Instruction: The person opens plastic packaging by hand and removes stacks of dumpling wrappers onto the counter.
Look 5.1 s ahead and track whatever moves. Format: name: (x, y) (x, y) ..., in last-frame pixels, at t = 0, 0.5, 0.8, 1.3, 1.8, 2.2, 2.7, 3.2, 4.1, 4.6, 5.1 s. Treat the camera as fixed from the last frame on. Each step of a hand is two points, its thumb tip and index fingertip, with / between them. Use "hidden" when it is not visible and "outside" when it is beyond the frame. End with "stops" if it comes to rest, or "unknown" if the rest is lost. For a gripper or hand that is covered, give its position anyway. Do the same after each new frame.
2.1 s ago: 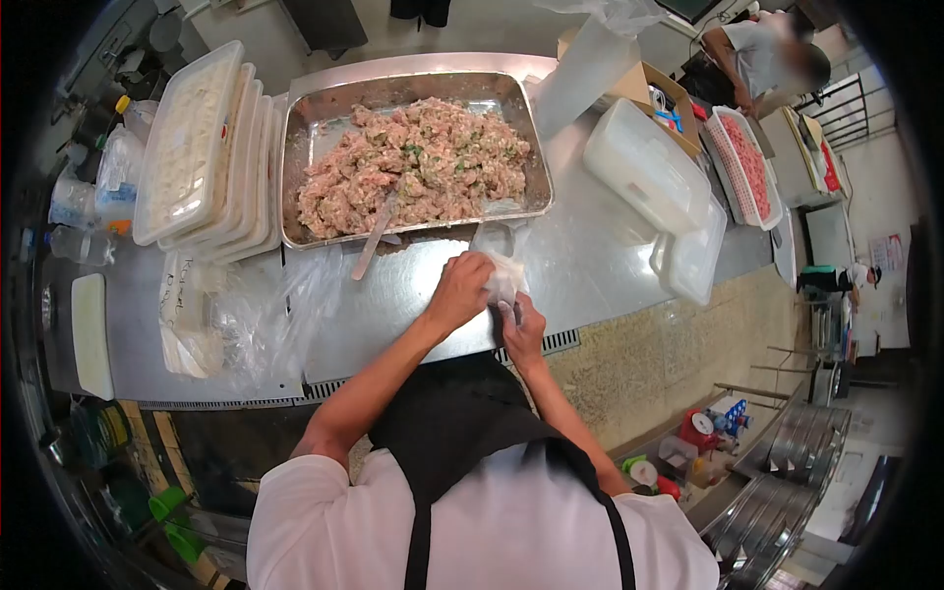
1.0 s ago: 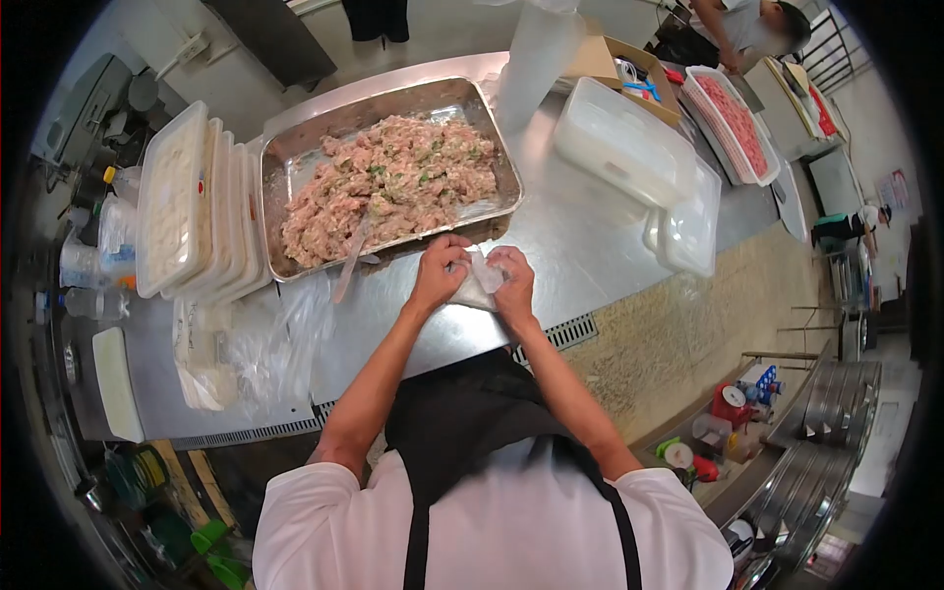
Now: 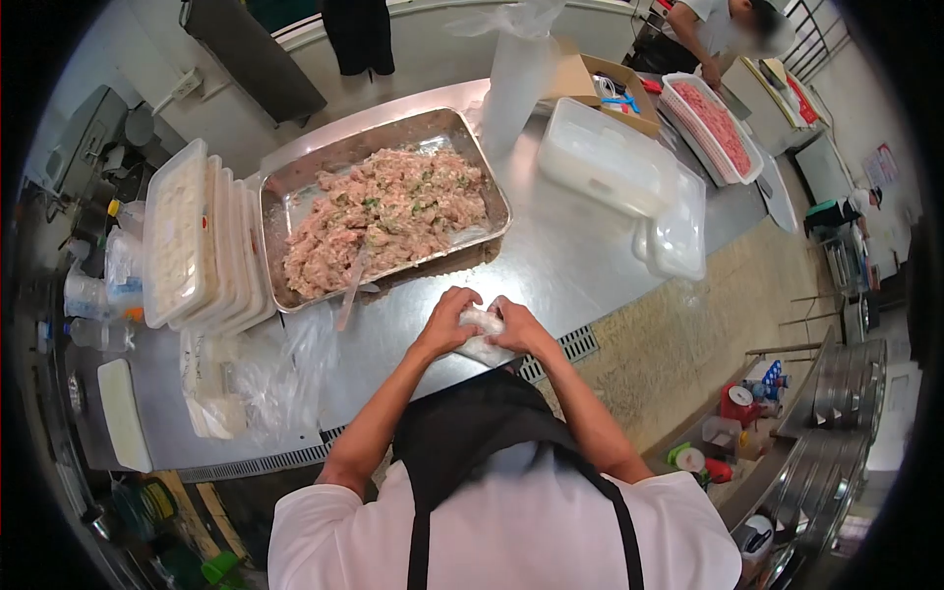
small plastic-wrapped stack of dumpling wrappers: (484, 338) (490, 294) (530, 305) (509, 331) (503, 335) (493, 327) (493, 323) (482, 318) (495, 333) (521, 339) (557, 356)
large clear labeled bag of dumpling wrapper stacks: (221, 383) (221, 383) (221, 383) (221, 383) (221, 383) (221, 383) (221, 383) (212, 382) (197, 400) (231, 449) (381, 443)
left hand: (479, 332)/(479, 305) (480, 303)/(481, 278) (501, 370)/(536, 348) (506, 342)/(501, 318) (493, 341)/(489, 319) (483, 333)/(474, 317) (433, 343)/(412, 316) (236, 416)/(218, 396) (141, 441)/(127, 424) (130, 476)/(118, 468) (267, 514)/(236, 505)
right hand: (490, 339)/(495, 314) (519, 304)/(507, 299) (550, 293)/(524, 288) (522, 321)/(522, 303) (512, 322)/(510, 313) (500, 323)/(499, 312) (502, 319)/(505, 304) (489, 309)/(493, 287) (502, 323)/(504, 303) (531, 325)/(531, 312) (575, 336)/(561, 329)

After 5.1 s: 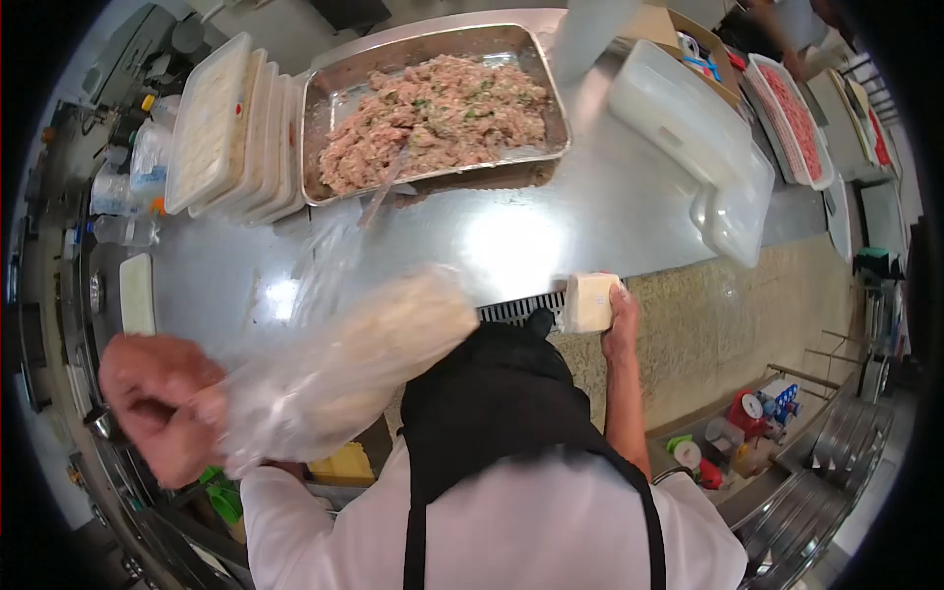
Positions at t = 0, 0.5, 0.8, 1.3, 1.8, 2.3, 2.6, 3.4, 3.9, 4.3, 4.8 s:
small plastic-wrapped stack of dumpling wrappers: (592, 302) (634, 346) (626, 346) (608, 333) (605, 328) (500, 302) (443, 247) (557, 207) hidden hidden hidden
large clear labeled bag of dumpling wrapper stacks: (372, 351) (658, 291) (639, 257) (602, 239) (587, 233) (597, 235) (592, 233) (612, 229) stops
left hand: (207, 408)/(176, 392) (688, 224)/(699, 216) (558, 256)/(562, 252) (472, 237)/(460, 233) (467, 284)/(478, 274) (503, 323)/(496, 289) (446, 271)/(435, 238) (557, 248)/(556, 230) (562, 264)/(563, 233) (554, 257)/(553, 242) (549, 233)/(542, 231)
right hand: (615, 284)/(602, 274) (662, 332)/(641, 320) (659, 335)/(640, 321) (642, 317)/(627, 300) (636, 314)/(625, 303) (537, 285)/(532, 269) (534, 278)/(513, 252) (572, 279)/(568, 267) (563, 286)/(560, 273) (566, 282)/(563, 272) (633, 213)/(631, 218)

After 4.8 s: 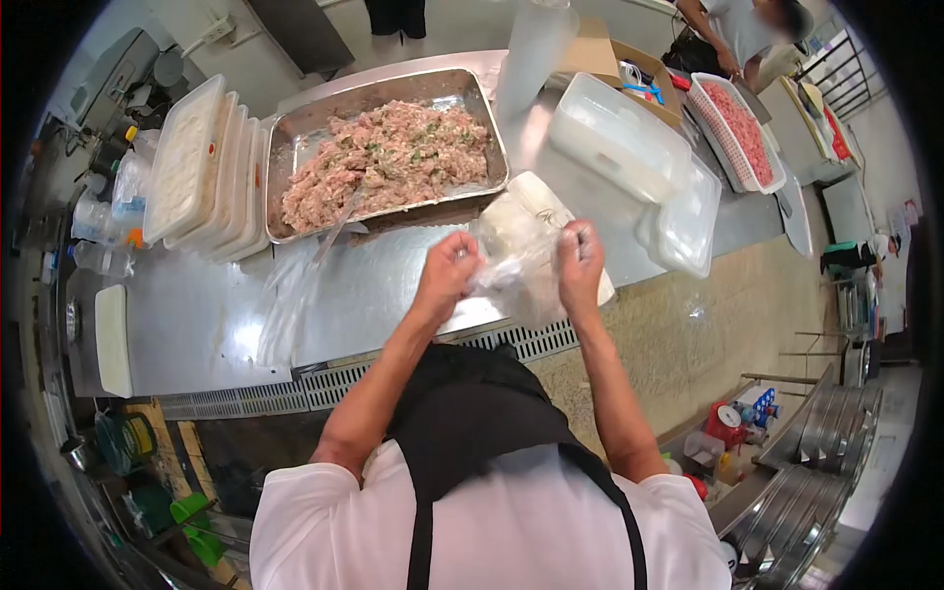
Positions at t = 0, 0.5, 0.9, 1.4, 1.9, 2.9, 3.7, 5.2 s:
large clear labeled bag of dumpling wrapper stacks: (537, 248) (498, 287) (475, 296) (482, 283) (481, 283) (473, 242) (516, 280) (475, 299)
left hand: (483, 259)/(476, 257) (534, 171)/(540, 176) (544, 209)/(548, 218) (542, 186)/(543, 155) (446, 266)/(456, 243) (498, 264)/(503, 253) (495, 272)/(492, 240) (417, 170)/(422, 183)
right hand: (559, 232)/(559, 238) (564, 235)/(548, 242) (499, 281)/(506, 253) (496, 248)/(497, 228) (510, 237)/(506, 225) (497, 303)/(517, 249) (468, 250)/(495, 205) (439, 268)/(447, 266)

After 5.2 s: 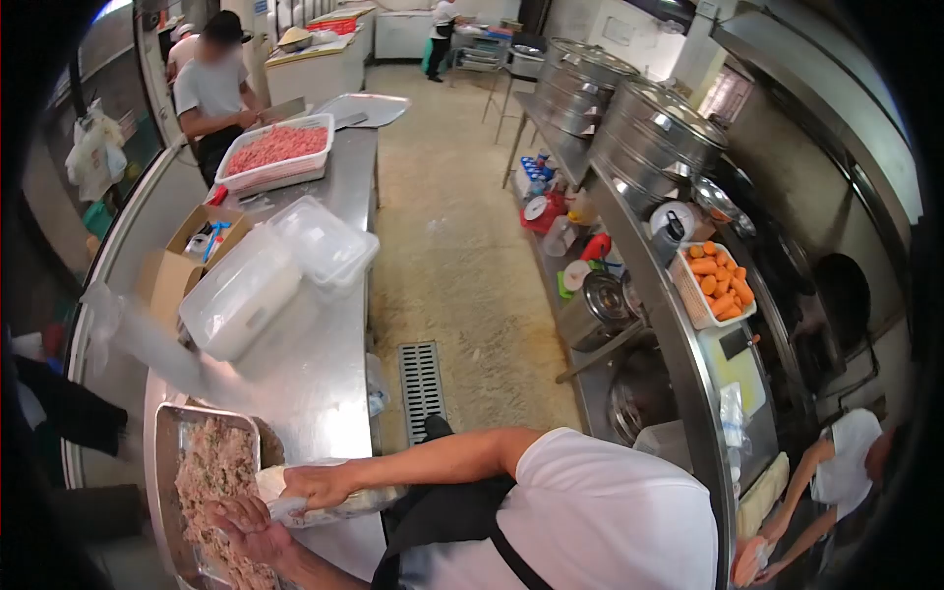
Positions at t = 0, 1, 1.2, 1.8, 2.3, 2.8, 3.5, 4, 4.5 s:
large clear labeled bag of dumpling wrapper stacks: (325, 496) (319, 506) (324, 506) (325, 504) (320, 521) (320, 518) (324, 528) (329, 521) (332, 514)
left hand: (218, 515)/(229, 513) (304, 543)/(297, 542) (287, 530)/(282, 530) (299, 498)/(280, 494) (319, 525)/(306, 520) (314, 516)/(296, 512) (323, 518)/(311, 517) (317, 516)/(304, 513) (324, 518)/(314, 516)
right hand: (300, 513)/(301, 506) (327, 516)/(315, 516) (324, 517)/(320, 514) (287, 484)/(284, 492) (309, 526)/(302, 529) (318, 520)/(307, 519) (312, 528)/(308, 513) (315, 512)/(291, 509) (313, 513)/(304, 504)

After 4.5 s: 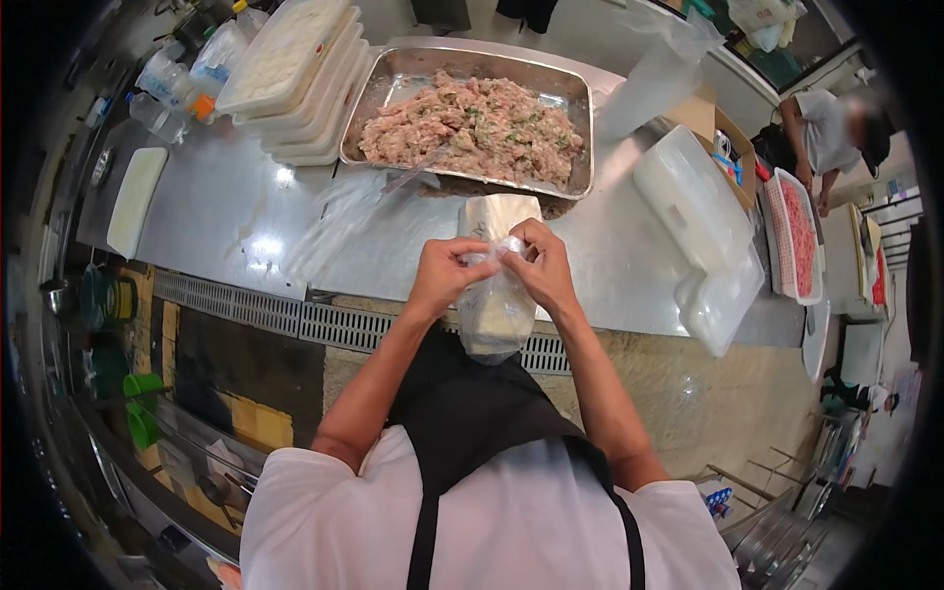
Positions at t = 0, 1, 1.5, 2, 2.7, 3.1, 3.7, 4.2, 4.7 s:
large clear labeled bag of dumpling wrapper stacks: (497, 279) (501, 276) (510, 274) (517, 273) (534, 284) (522, 282) (530, 288) (524, 290) (518, 284)
left hand: (494, 267)/(495, 254) (498, 266)/(496, 239) (474, 203)/(478, 196) (519, 230)/(504, 198) (561, 229)/(548, 128) (489, 189)/(495, 177) (496, 196)/(496, 184) (499, 205)/(495, 188) (502, 243)/(491, 189)
right hand: (503, 257)/(514, 249) (505, 249)/(516, 245) (494, 285)/(500, 235) (481, 256)/(482, 237) (518, 254)/(502, 239) (542, 235)/(523, 222) (552, 234)/(547, 214) (508, 233)/(529, 205) (530, 202)/(545, 186)

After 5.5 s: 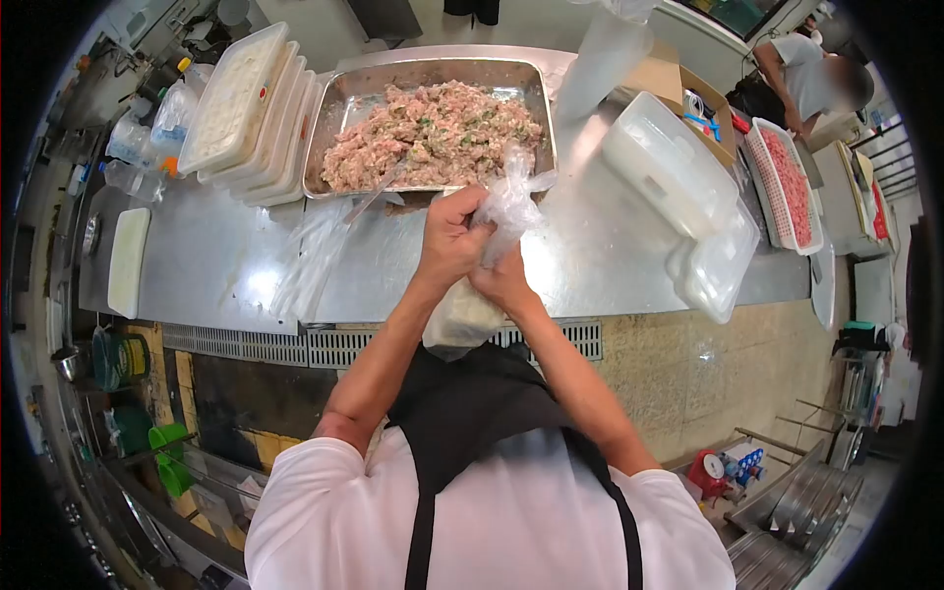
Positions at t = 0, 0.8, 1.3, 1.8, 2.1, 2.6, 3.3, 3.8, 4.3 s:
large clear labeled bag of dumpling wrapper stacks: (472, 286) (463, 263) (450, 246) (451, 259) (426, 283) (445, 272) (499, 290) (516, 272) (482, 295)
left hand: (488, 222)/(499, 208) (426, 256)/(428, 254) (467, 246)/(463, 253) (390, 288)/(404, 307) (429, 310)/(469, 343) (437, 267)/(476, 273) (488, 295)/(470, 310) (500, 274)/(480, 286) (481, 274)/(463, 297)
right hand: (453, 261)/(468, 215) (440, 258)/(438, 222) (425, 266)/(430, 240) (441, 234)/(438, 230) (459, 228)/(456, 230) (431, 311)/(432, 298) (459, 302)/(453, 271) (493, 284)/(486, 262) (517, 292)/(504, 274)

